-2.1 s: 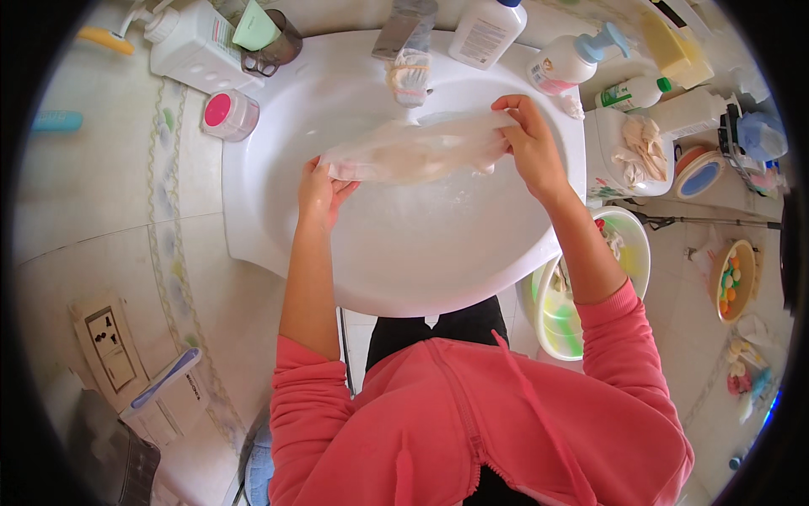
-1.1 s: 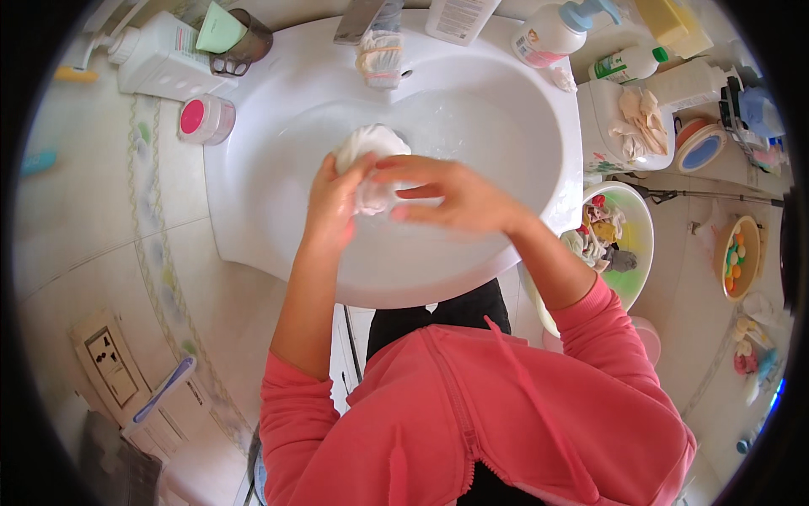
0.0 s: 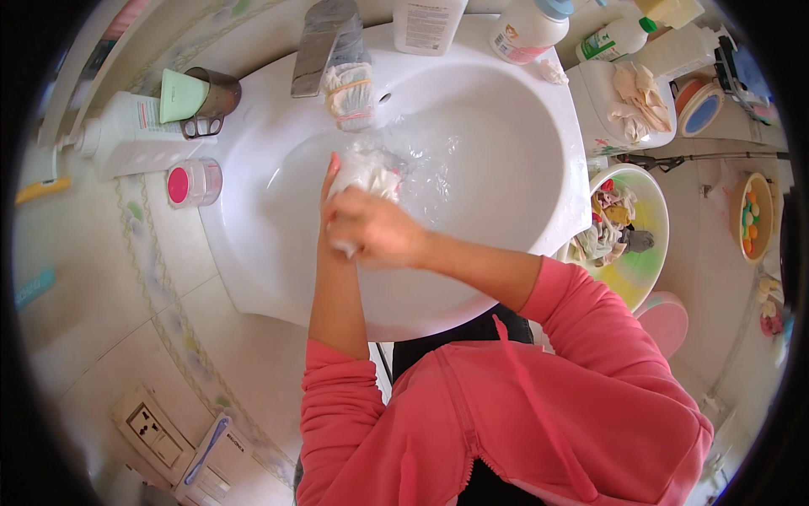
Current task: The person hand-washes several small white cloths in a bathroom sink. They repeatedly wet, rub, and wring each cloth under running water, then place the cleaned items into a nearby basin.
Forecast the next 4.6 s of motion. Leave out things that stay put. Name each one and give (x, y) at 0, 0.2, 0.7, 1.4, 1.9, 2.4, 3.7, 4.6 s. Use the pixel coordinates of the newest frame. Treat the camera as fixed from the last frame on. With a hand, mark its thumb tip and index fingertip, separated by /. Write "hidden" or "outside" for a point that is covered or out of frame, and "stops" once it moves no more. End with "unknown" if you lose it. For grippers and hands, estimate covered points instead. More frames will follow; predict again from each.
small white cloth: (364, 180) (362, 185) (377, 167) (349, 214) (395, 179) (368, 181) (368, 173) (352, 195)
left hand: (338, 158)/(373, 156) (350, 166)/(374, 158) (378, 195)/(356, 160) (361, 174)/(370, 162) (377, 201)/(372, 169) (346, 162)/(369, 151) (340, 173)/(359, 155) (329, 161)/(356, 153)
right hand: (352, 241)/(342, 234) (351, 233)/(343, 225) (423, 173)/(402, 160) (358, 206)/(352, 192) (420, 186)/(399, 156) (341, 253)/(340, 247) (349, 236)/(345, 227) (357, 219)/(342, 194)

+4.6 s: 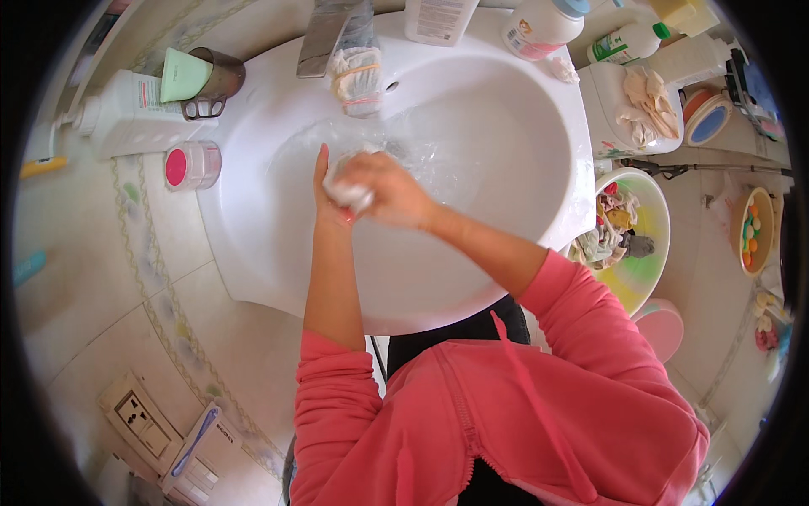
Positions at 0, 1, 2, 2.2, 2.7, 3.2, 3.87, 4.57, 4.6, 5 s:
small white cloth: (350, 186) (383, 162) (390, 161) (380, 175) (390, 195) (389, 165) (383, 180) (396, 161) (396, 158) (405, 174)
left hand: (328, 151)/(356, 144) (350, 160)/(347, 153) (375, 185)/(352, 164) (351, 150)/(368, 154) (370, 166)/(385, 161) (356, 165)/(345, 157) (362, 161)/(377, 156) (340, 172)/(337, 160) (341, 171)/(339, 160) (360, 133)/(409, 134)
right hand: (355, 211)/(340, 185) (410, 158)/(393, 140) (424, 167)/(409, 140) (389, 164)/(380, 150) (383, 166)/(384, 154) (418, 154)/(408, 139) (398, 154)/(398, 145) (416, 165)/(413, 140) (418, 166)/(414, 144) (410, 139)/(399, 137)

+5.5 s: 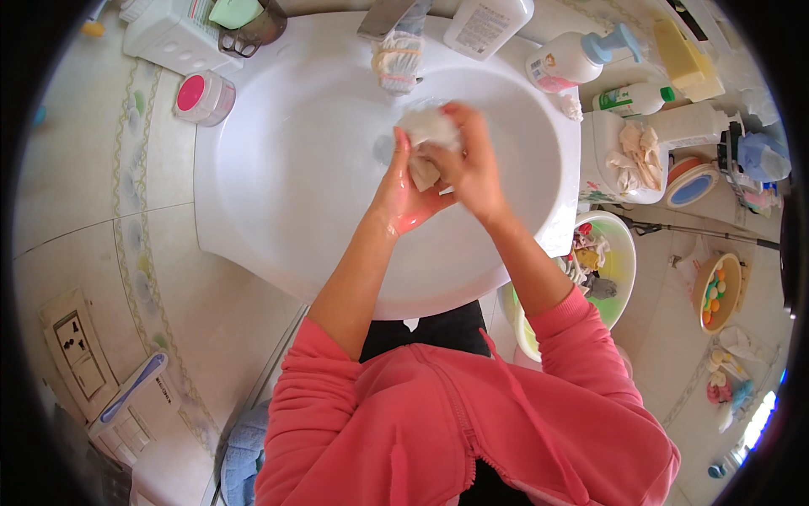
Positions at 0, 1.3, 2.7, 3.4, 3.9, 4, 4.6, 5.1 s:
small white cloth: (430, 142) hidden (362, 191) (392, 130) (383, 129) (383, 132) (385, 140) (376, 138)
metal faucet lever: (382, 18) (382, 18) outside outside stops
left hand: (397, 127)/(447, 133) (465, 190)/(460, 195) (391, 201)/(387, 202) (415, 154)/(398, 133) (367, 108)/(359, 103) (359, 104)/(354, 105) (349, 125)/(342, 107) (352, 117)/(354, 103)
right hand: (442, 146)/(444, 119) (423, 151)/(410, 147) (400, 5)/(401, 34) (421, 107)/(395, 110) (389, 134)/(388, 110) (392, 135)/(389, 111) (409, 117)/(407, 116) (412, 110)/(388, 107)

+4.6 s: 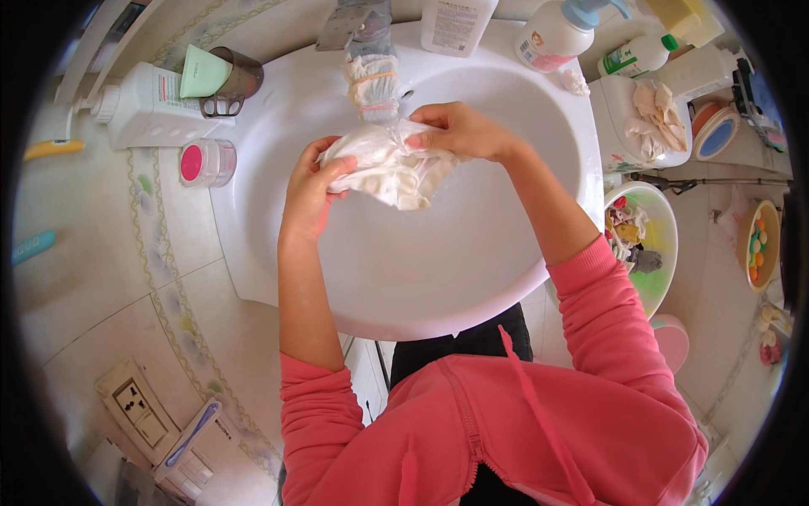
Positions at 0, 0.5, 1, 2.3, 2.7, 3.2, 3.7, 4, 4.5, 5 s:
small white cloth: (392, 162) (383, 161) (365, 160) (390, 147) (394, 173) (410, 147) (398, 160) (416, 179) (391, 151) (407, 160)
left hand: (351, 157)/(342, 138) (354, 147)/(355, 129) (368, 134)/(394, 135) (342, 140)/(371, 143) (381, 131)/(396, 125) (382, 171)/(347, 138) (360, 164)/(366, 152) (384, 169)/(378, 156) (333, 167)/(328, 156) (379, 145)/(386, 129)
right hand: (408, 134)/(409, 131) (410, 126)/(389, 127) (361, 179)/(371, 171) (388, 156)/(389, 124) (383, 143)/(390, 139) (399, 121)/(396, 121) (431, 153)/(436, 145) (407, 155)/(391, 144) (429, 112)/(428, 108) (438, 113)/(415, 121)

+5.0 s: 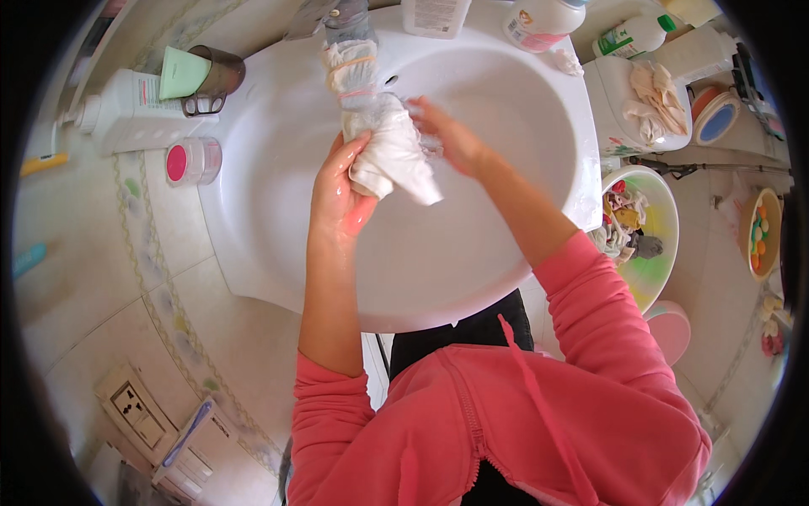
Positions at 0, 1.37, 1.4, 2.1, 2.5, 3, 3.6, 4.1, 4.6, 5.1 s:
small white cloth: (389, 149) (356, 140) (359, 140) (378, 155) (371, 147) (386, 126) hidden hidden hidden (246, 326)
left hand: (359, 137)/(367, 120) (324, 132)/(322, 127) (324, 138)/(319, 135) (400, 144)/(414, 139) (426, 141)/(417, 141) (402, 129)/(403, 125) (432, 140)/(423, 140) (483, 183)/(482, 180) (506, 189)/(507, 185) (295, 266)/(301, 259)
right hand: (421, 100)/(398, 109) (386, 148)/(376, 115) (388, 144)/(378, 115) (389, 125)/(375, 104) (351, 132)/(343, 124) (410, 69)/(399, 58) (395, 107)/(380, 112) (402, 178)/(398, 188) (431, 199)/(435, 205) (406, 177)/(403, 181)

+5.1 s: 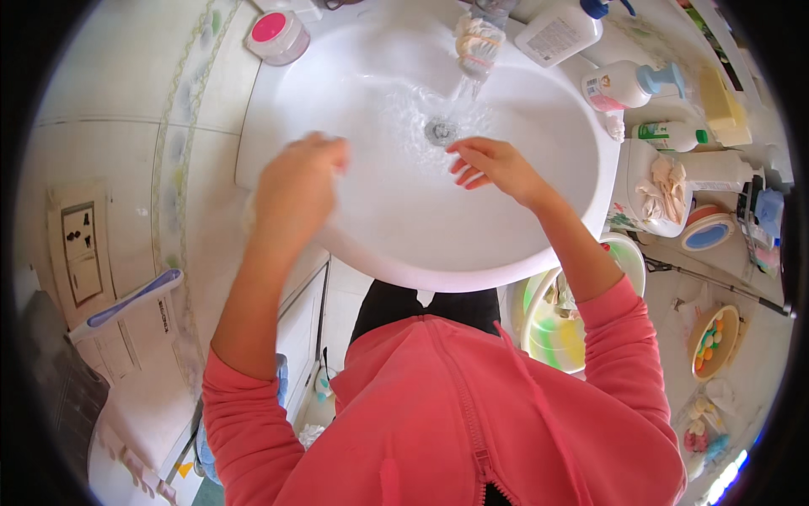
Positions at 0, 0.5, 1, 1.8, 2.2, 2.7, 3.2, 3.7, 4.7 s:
small white cloth: (250, 213) (249, 191) (248, 173) stops
small peach cloth: (670, 185) (670, 185) (670, 185) (556, 160) (455, 139) (408, 119) (416, 142) (425, 131) (413, 138)
left hand: (325, 178)/(336, 173) (286, 148)/(267, 121) (368, 150)/(368, 114) (483, 149)/(487, 139) (381, 119)/(365, 121) (403, 116)/(395, 106) (416, 110)/(427, 113) (409, 132)/(399, 108) (396, 123)/(373, 99)
right hand: (458, 150)/(447, 155) (421, 161)/(427, 134) (558, 154)/(555, 136) (613, 127)/(603, 125) (490, 129)/(503, 108) (434, 151)/(439, 127) (425, 127)/(428, 119) (443, 146)/(444, 123) (440, 148)/(442, 123)

